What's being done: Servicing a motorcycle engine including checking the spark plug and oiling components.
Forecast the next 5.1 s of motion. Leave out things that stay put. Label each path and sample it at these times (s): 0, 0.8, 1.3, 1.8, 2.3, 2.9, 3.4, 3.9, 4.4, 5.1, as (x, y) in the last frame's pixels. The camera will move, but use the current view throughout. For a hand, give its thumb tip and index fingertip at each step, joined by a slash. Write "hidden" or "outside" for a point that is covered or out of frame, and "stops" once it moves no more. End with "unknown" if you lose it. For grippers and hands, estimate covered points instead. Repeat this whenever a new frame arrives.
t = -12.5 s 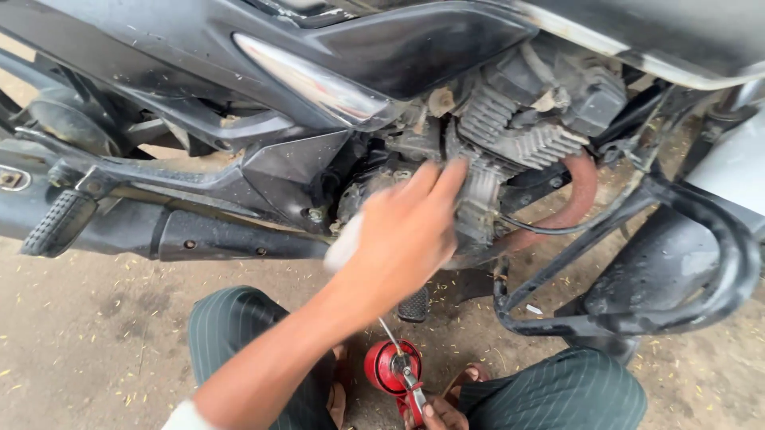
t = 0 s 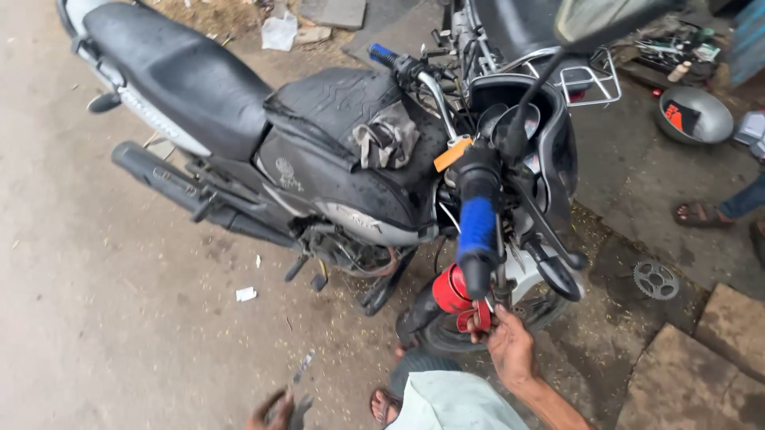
red oil can: (458, 293) (429, 278) (449, 265) (448, 240) stops
left hand: (291, 393)/(284, 389) (457, 181)/(481, 159) (481, 199)/(490, 197) (488, 187)/(487, 187) (483, 189)/(470, 183) (475, 178)/(469, 183) (478, 176)/(472, 181) (480, 178)/(468, 183) stops
right hand: (503, 308)/(478, 305) (442, 317)/(429, 306) (463, 296)/(443, 289) (468, 255)/(451, 254) (466, 253)/(458, 254) (469, 252)/(461, 254) (468, 256)/(455, 254) (470, 251)/(456, 253) stops

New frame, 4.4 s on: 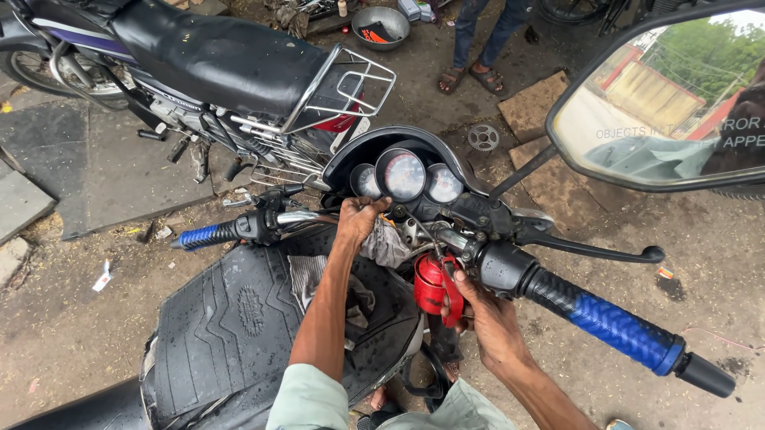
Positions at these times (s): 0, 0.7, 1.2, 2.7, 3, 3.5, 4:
red oil can: (438, 287) (439, 288) (439, 289) (439, 291) (438, 292) (437, 293) (450, 315)
right hand: (462, 278)/(451, 285) (464, 279)/(454, 284) (464, 280)/(456, 281) (464, 287)/(451, 294) (465, 285)/(451, 292) (462, 290)/(447, 298) (486, 321)/(463, 330)

